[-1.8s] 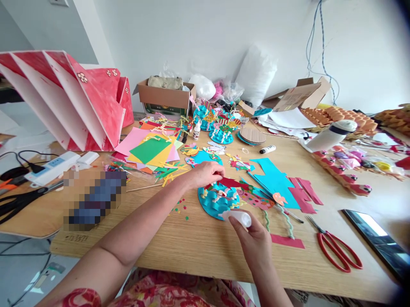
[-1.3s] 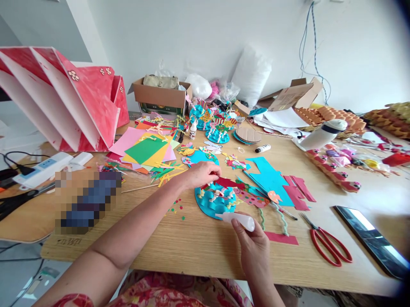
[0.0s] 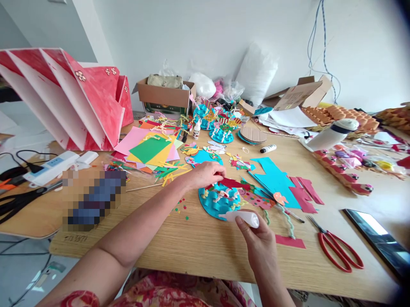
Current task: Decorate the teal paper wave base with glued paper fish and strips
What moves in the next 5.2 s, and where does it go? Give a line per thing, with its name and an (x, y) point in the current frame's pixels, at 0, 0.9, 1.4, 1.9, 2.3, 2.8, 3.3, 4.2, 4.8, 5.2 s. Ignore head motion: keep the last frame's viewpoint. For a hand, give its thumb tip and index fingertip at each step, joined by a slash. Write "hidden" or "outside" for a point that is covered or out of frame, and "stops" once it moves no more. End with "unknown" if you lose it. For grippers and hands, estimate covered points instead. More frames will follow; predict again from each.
small white glue bottle: (243, 218) (302, 203) (252, 163) (245, 153) (248, 155) stops
spotted orange-red paper fish on green stem: (261, 194) (261, 194) (261, 194) (261, 194) (261, 194) (269, 202) (334, 211) (232, 208) (278, 211) (299, 216)
right hand: (235, 218)/(236, 214) (307, 212)/(297, 200) (260, 164)/(261, 163) (251, 152)/(252, 155) (271, 183)/(273, 188) (268, 219)/(271, 225) (293, 228)/(292, 232) (227, 214)/(225, 216) (243, 219)/(246, 221) (271, 220)/(269, 219)

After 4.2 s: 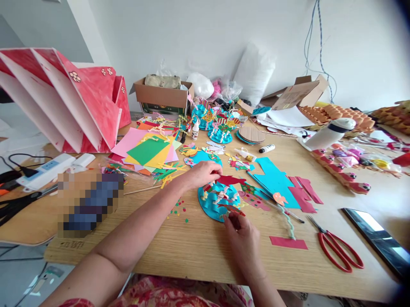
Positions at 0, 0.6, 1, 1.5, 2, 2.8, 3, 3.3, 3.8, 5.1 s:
spotted orange-red paper fish on green stem: (232, 211) (278, 215) (293, 219) (278, 238) (249, 245) (277, 238) (279, 247) (246, 242) (234, 221) (232, 222)
right hand: (227, 216)/(225, 218) (243, 221)/(247, 223) (272, 222)/(269, 222) (243, 224)/(244, 223) (245, 240)/(239, 240) (246, 235)/(247, 237) (243, 235)/(248, 241) (241, 239)/(237, 241) (229, 220)/(224, 224) (228, 218)/(224, 225)

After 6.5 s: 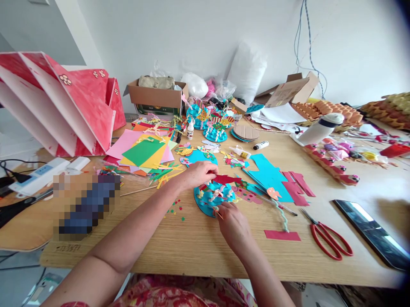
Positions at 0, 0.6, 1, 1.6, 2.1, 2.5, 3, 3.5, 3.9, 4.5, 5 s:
spotted orange-red paper fish on green stem: (219, 214) (222, 215) (225, 214) (225, 214) (221, 214) (225, 214) (224, 216) (229, 210) (228, 209) (229, 209) (233, 212)
right hand: (218, 211)/(215, 219) (218, 211)/(214, 218) (218, 212)/(215, 217) (218, 212)/(215, 215) (218, 211)/(213, 214) (218, 211)/(214, 217) (217, 213)/(217, 215) (219, 210)/(221, 219) (218, 209)/(218, 214) (223, 211)/(223, 216) (227, 212)/(225, 217)

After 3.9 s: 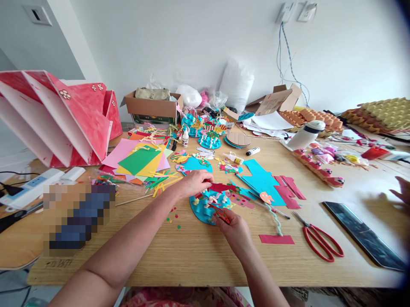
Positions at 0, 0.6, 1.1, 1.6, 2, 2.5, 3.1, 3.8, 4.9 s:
spotted orange-red paper fish on green stem: (223, 215) (224, 214) (232, 217) (231, 217) (230, 218) (229, 218) (233, 217) (219, 225) (217, 220)
right hand: (213, 216)/(213, 221) (218, 217)/(218, 222) (222, 218)/(220, 223) (222, 218)/(220, 222) (222, 218)/(221, 223) (221, 219)/(221, 225) (224, 219)/(222, 223) (215, 220)/(215, 228) (213, 218)/(208, 221)

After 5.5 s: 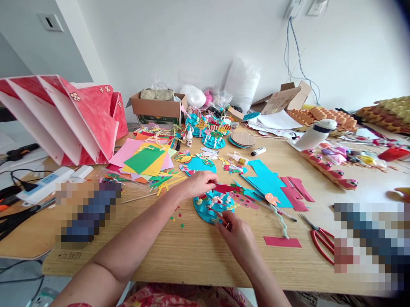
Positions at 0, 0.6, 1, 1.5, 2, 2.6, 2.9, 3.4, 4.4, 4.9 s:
spotted orange-red paper fish on green stem: (222, 219) (219, 211) stops
teal pen: (255, 188) (255, 188) (255, 188) (255, 188) (255, 188) (255, 188) (255, 188) (276, 208) (295, 173) (274, 207)
right hand: (219, 223)/(218, 222) (222, 231)/(212, 231) (221, 235)/(210, 223) (219, 233)/(210, 221) (218, 228)/(210, 227) (220, 231)/(210, 225) (224, 232)/(216, 231) (292, 218)/(288, 218) (293, 171)/(297, 164) unknown

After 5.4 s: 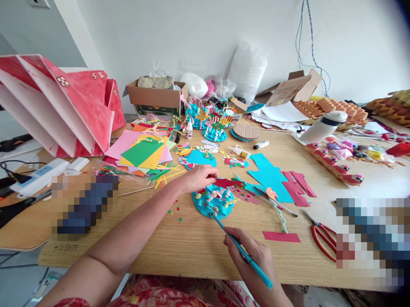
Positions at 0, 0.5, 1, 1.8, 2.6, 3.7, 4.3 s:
teal pen: (243, 252) (243, 241) (241, 238) (240, 251) stops
right hand: (229, 238)/(223, 233) (229, 228)/(223, 231) (229, 225)/(223, 231) (227, 235)/(221, 238) stops

